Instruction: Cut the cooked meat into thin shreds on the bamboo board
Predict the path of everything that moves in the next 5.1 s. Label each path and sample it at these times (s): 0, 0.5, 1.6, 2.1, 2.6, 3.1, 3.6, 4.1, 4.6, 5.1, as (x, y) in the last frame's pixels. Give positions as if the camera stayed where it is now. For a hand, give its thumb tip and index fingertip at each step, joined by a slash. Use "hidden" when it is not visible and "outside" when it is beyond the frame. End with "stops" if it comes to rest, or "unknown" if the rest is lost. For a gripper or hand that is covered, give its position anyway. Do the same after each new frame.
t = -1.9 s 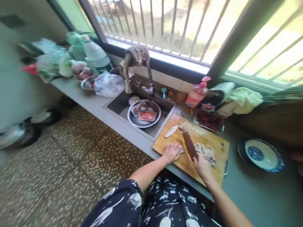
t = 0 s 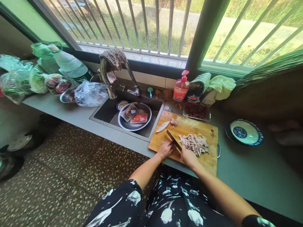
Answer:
cleaver with dark wooden handle: (174, 141) (169, 137) (180, 147) (177, 141) (172, 141) (173, 142) (173, 137) (178, 151) (173, 140) (168, 139)
right hand: (183, 152)/(183, 149) (180, 149)/(179, 146) (187, 156)/(187, 154) (184, 152)/(185, 151) (184, 153)/(183, 150) (182, 153)/(182, 152) (181, 148)/(181, 146) (184, 157)/(184, 156) (180, 151)/(182, 150) (178, 151)/(179, 149)

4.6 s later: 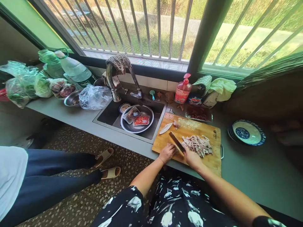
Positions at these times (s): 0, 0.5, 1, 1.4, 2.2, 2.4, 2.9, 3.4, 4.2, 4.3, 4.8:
cleaver with dark wooden handle: (177, 142) (172, 140) (175, 145) (172, 142) (177, 150) (172, 145) (186, 142) (179, 144) (181, 142) (178, 142) (176, 142)
right hand: (185, 152)/(186, 151) (182, 152)/(183, 151) (183, 157)/(185, 156) (182, 154)/(181, 153) (186, 163)/(186, 163) (182, 158)/(180, 156) (191, 152)/(192, 152) (189, 156)/(189, 155) (187, 153)/(189, 152) (184, 153)/(185, 152) (185, 156)/(184, 154)

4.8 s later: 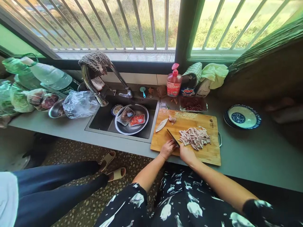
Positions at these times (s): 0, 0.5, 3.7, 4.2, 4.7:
long pale slice of cooked meat: (161, 125) (161, 125) hidden (169, 143) (166, 142)

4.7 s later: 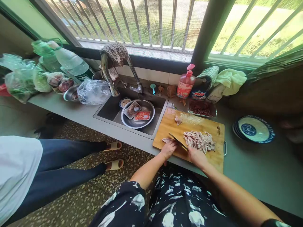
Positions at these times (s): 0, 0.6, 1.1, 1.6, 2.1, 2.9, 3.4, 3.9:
cleaver with dark wooden handle: (178, 142) (181, 137) (178, 143) (175, 137) (170, 136) (169, 135) (171, 138) (171, 134)
left hand: (177, 148)/(180, 146) (176, 147)/(179, 145) (174, 146)/(177, 145) (173, 146)/(175, 144) (172, 145)/(174, 144) (171, 145)/(173, 144) stops
right hand: (189, 152)/(189, 151) (187, 147)/(188, 145) (187, 154)/(186, 152) (183, 149)/(184, 148) (181, 149)/(181, 147) (179, 149)/(179, 147) (178, 150)/(180, 149) (177, 145)/(178, 142)

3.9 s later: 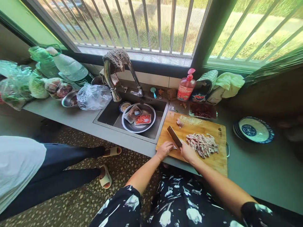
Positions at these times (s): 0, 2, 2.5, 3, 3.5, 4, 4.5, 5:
long pale slice of cooked meat: (173, 146) hidden hidden (166, 145) (167, 144) (168, 145) (172, 145) (172, 144)

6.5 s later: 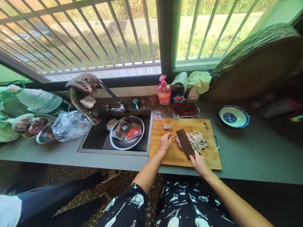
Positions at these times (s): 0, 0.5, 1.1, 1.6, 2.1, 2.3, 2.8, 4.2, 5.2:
cleaver with dark wooden handle: (185, 144) (182, 142) (175, 142) (168, 145) (170, 147) stops
small pinkish meat scrap: (167, 127) (166, 127) (161, 145) (152, 150) (145, 151) (136, 145) (126, 142) (126, 148) (123, 142)
left hand: (171, 136)/(172, 135) (170, 130)/(166, 127) (162, 149)/(160, 147) (151, 150)/(148, 150) (144, 153)/(142, 153) (133, 149)/(133, 148) (121, 144)/(121, 143) (117, 148)/(122, 146) (116, 145)/(120, 143)
right hand: (191, 156)/(192, 155) (188, 151)/(189, 150) (182, 153)/(184, 152) (174, 156)/(176, 151) (144, 152)/(146, 153) (137, 147)/(138, 150) (124, 142)/(125, 144) (125, 144)/(126, 147) (119, 143)/(119, 142)

